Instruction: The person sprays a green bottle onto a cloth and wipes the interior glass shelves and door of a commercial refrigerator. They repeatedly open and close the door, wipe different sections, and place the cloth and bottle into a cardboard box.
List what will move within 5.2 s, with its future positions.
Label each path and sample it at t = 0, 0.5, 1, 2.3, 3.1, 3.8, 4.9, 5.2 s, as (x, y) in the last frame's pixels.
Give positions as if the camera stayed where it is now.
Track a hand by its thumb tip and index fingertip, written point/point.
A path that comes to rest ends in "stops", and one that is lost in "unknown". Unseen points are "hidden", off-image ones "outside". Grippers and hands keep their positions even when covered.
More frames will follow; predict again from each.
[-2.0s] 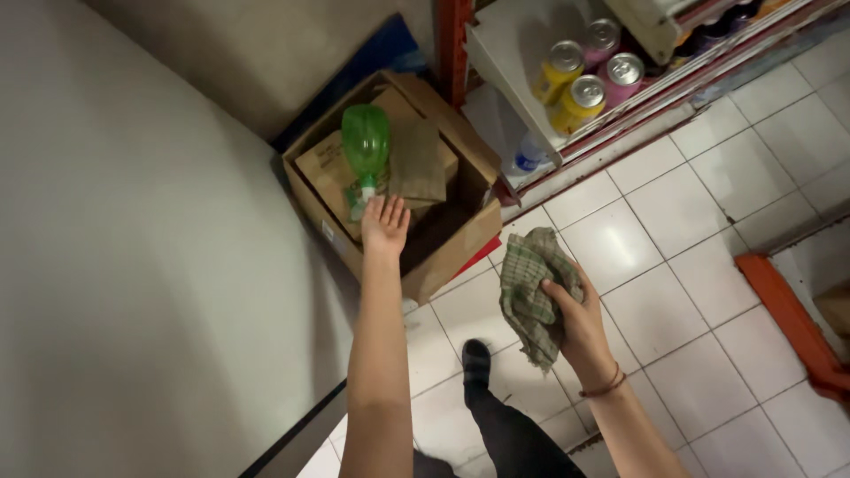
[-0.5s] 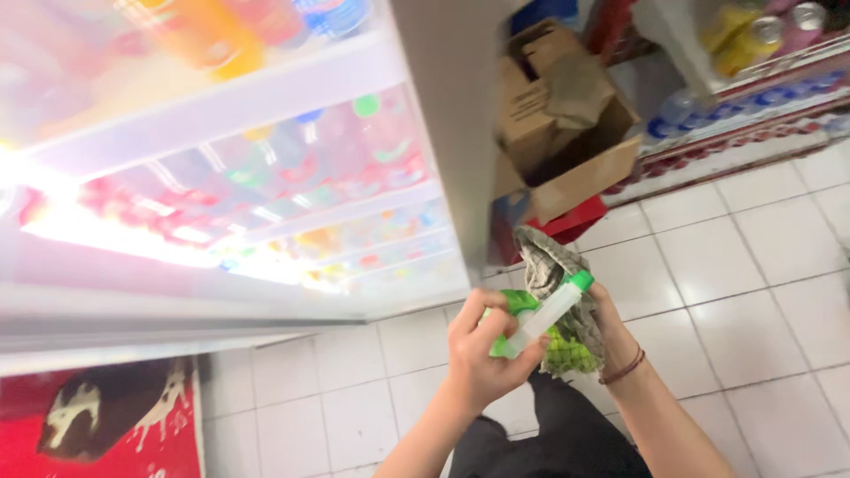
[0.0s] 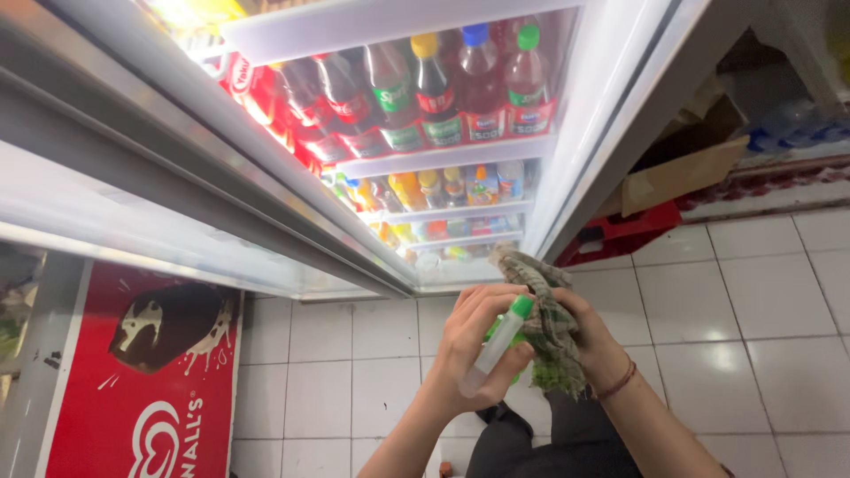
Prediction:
green spray bottle: (505, 345) (713, 243) outside (744, 24) (751, 19) (751, 19) hidden hidden
checkered grey-green rag: (547, 316) (691, 204) (733, 99) (746, 56) outside stops
folded olive-brown cloth: (695, 78) (695, 78) (695, 78) (725, 47) (805, 54) (849, 87) (283, 265) outside
left hand: (527, 347)/(525, 304) (665, 266)/(658, 229) (745, 141)/(734, 148) (653, 139)/(674, 108) (662, 181)/(665, 140) (817, 128)/(793, 76) (283, 317)/(274, 224) outside
right hand: (552, 289)/(527, 289) (687, 208)/(659, 196) (723, 114)/(704, 118) (696, 112)/(693, 86) (809, 61)/(816, 45) outside (480, 208)/(441, 200) (377, 154)/(333, 150)

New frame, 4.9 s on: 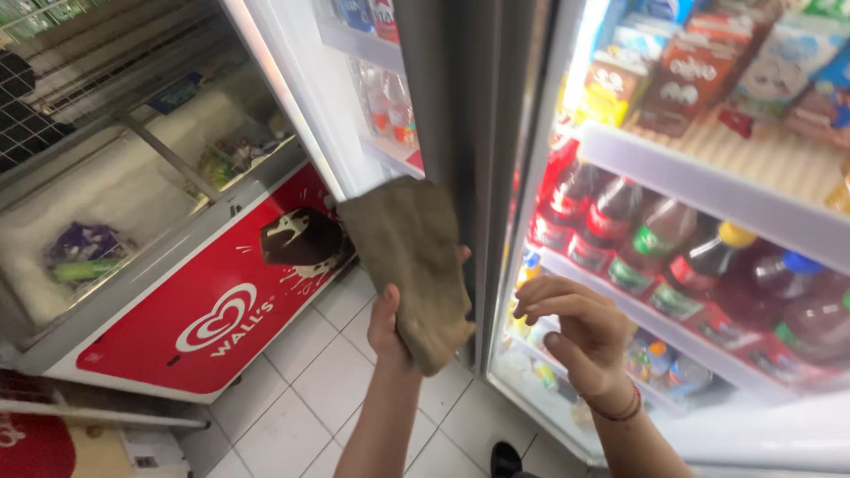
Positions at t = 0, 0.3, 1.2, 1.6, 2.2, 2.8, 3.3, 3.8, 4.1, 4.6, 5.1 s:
folded olive-brown cloth: (412, 266) (303, 18) outside (410, 76) (451, 132) (519, 130) (499, 173) (594, 401) outside outside outside
left hand: (387, 292)/(426, 240) (355, 44)/outside outside (392, 96)/(401, 51) (428, 123)/(451, 92) (501, 129)/(544, 97) (482, 195)/(521, 187) (596, 362)/(647, 383) outside outside outside
right hand: (549, 341)/(529, 313) (515, 257)/(494, 236) (406, 11)/(428, 0) (405, 44)/(421, 37) (445, 125)/(470, 121) (554, 223)/(566, 225) (625, 289)/(623, 277) (603, 436)/(660, 416) outside outside outside

